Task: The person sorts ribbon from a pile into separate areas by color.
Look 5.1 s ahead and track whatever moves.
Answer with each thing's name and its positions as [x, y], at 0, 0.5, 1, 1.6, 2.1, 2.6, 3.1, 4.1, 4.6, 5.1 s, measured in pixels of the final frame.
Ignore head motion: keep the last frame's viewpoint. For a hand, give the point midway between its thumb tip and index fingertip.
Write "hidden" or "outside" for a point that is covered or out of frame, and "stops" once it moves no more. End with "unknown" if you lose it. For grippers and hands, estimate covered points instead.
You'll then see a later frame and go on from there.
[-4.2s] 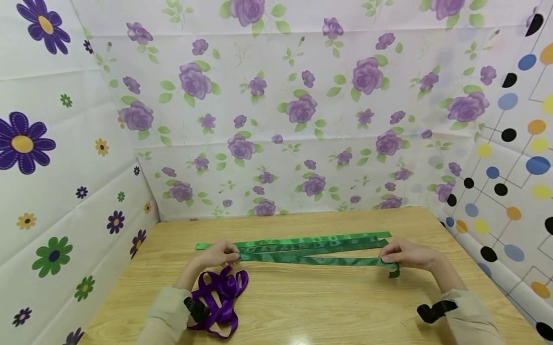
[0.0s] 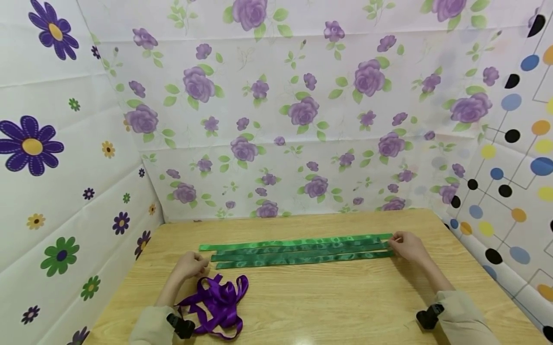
purple satin ribbon: [227, 292] [227, 292] [227, 292] [227, 292] [227, 292] [227, 292] [224, 307] [227, 303] [251, 301] [254, 278]
left hand: [206, 262] [207, 262] [214, 265] [220, 271] [228, 274] [239, 272] [231, 291] [244, 274] [270, 272] [266, 274]
right hand: [383, 241] [374, 239] [363, 243] [344, 252] [330, 261] [316, 270] [305, 279] [283, 281] [280, 264] [305, 259]

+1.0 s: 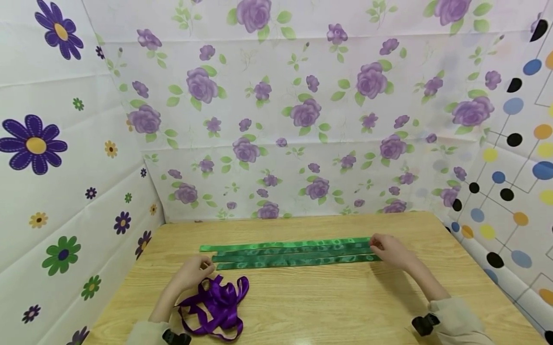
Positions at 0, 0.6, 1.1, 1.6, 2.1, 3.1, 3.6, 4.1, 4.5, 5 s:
purple satin ribbon: [228, 293] [228, 293] [228, 293] [228, 293] [225, 308] [229, 304] [253, 302] [255, 280] [266, 263] [285, 265]
left hand: [214, 266] [221, 271] [229, 275] [239, 273] [232, 292] [245, 274] [271, 273] [267, 275] [243, 269] [233, 273]
right hand: [364, 245] [345, 253] [331, 263] [317, 271] [306, 280] [284, 282] [281, 265] [307, 260] [327, 250] [346, 252]

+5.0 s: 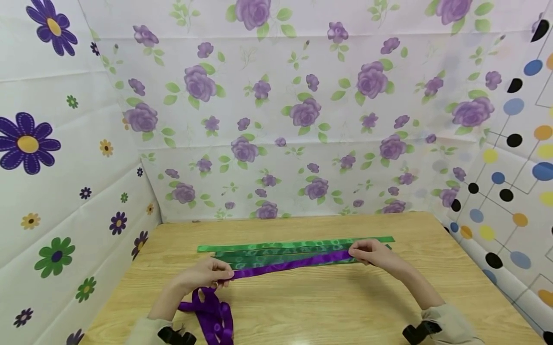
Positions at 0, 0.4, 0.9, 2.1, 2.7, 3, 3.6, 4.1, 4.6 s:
purple satin ribbon: [284, 266] [294, 276] [298, 283] stops
left hand: [232, 275] [233, 281] [226, 286] [224, 286] [221, 281] [222, 275] [221, 274] [224, 276] [226, 284]
right hand: [346, 253] [353, 263] [361, 271] [370, 274] [374, 268] [367, 264] [349, 261] [344, 261] [336, 268]

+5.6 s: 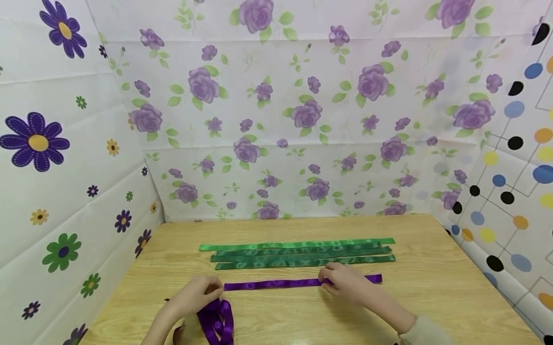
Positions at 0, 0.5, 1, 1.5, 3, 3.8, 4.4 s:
long purple satin ribbon: [214, 315] [214, 315] [209, 312] [210, 320] [221, 321] [246, 290] [257, 285]
left hand: [223, 289] [215, 287] [209, 302] [202, 319] [268, 286] [238, 291] [213, 293]
right hand: [316, 281] [301, 290] [291, 301] [286, 307] [272, 283] [300, 268] [317, 263]

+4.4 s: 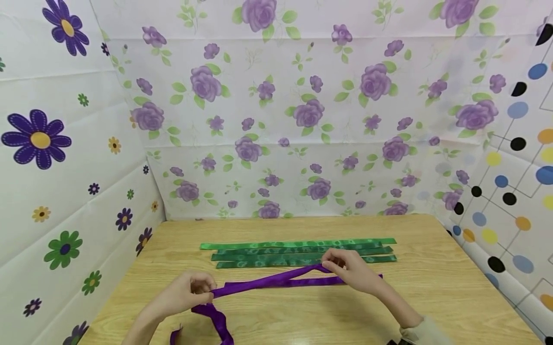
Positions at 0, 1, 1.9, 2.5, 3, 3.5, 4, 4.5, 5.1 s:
long purple satin ribbon: [258, 284] [281, 272] [300, 278] [307, 285] [308, 291] stops
left hand: [214, 292] [189, 286] [202, 277] [211, 285] [200, 294] [199, 291] [203, 290] [197, 287] [191, 283]
right hand: [319, 263] [365, 253] [394, 260] [409, 272] [410, 279] [412, 281] [415, 278] [414, 275] [399, 257]

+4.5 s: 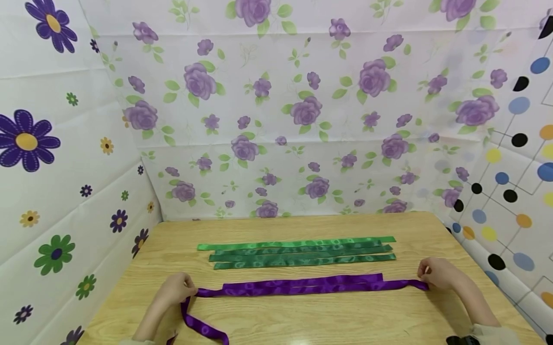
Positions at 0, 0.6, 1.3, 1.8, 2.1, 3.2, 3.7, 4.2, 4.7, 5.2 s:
purple satin ribbon: [224, 336] [224, 336] [224, 336] [224, 336] [224, 336] [224, 336] [224, 336] [225, 338] [233, 335] [261, 328]
left hand: [194, 289] [188, 285] [186, 288] [191, 296] [197, 306] [205, 337] outside outside [229, 339] [252, 322]
right hand: [414, 274] [398, 256] [382, 249] [370, 254] [357, 259] [321, 267] [304, 276] [296, 286] [284, 294] [268, 288]

